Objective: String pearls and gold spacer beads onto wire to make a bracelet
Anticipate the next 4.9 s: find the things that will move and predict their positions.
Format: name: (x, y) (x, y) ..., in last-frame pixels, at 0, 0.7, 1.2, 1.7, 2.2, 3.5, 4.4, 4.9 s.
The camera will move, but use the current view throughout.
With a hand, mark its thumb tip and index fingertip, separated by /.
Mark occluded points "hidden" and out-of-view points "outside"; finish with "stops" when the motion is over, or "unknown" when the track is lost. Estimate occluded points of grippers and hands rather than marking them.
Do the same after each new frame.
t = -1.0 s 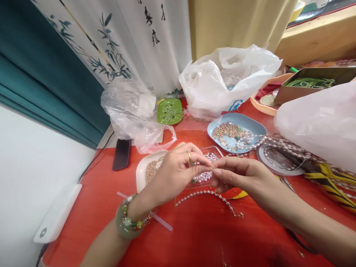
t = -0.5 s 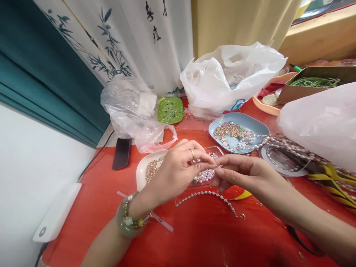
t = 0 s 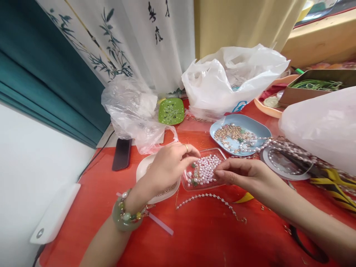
wire strung with pearls and gold beads: (208, 195) (209, 195) (210, 195) (212, 196) (212, 196) (213, 196) (216, 198) (216, 197)
left hand: (196, 158)/(200, 161) (181, 162)/(182, 169) (189, 160)/(190, 164) (205, 163)/(208, 158) (207, 166)/(211, 162) (189, 161)/(189, 164) (209, 164)/(205, 161) (214, 167)/(209, 164)
right hand: (214, 172)/(218, 180) (220, 161)/(219, 166) (220, 163)/(223, 170) (225, 174)/(226, 179) (226, 178)/(227, 185) (221, 169)/(223, 178) (221, 174)/(223, 184) (224, 179)/(227, 190)

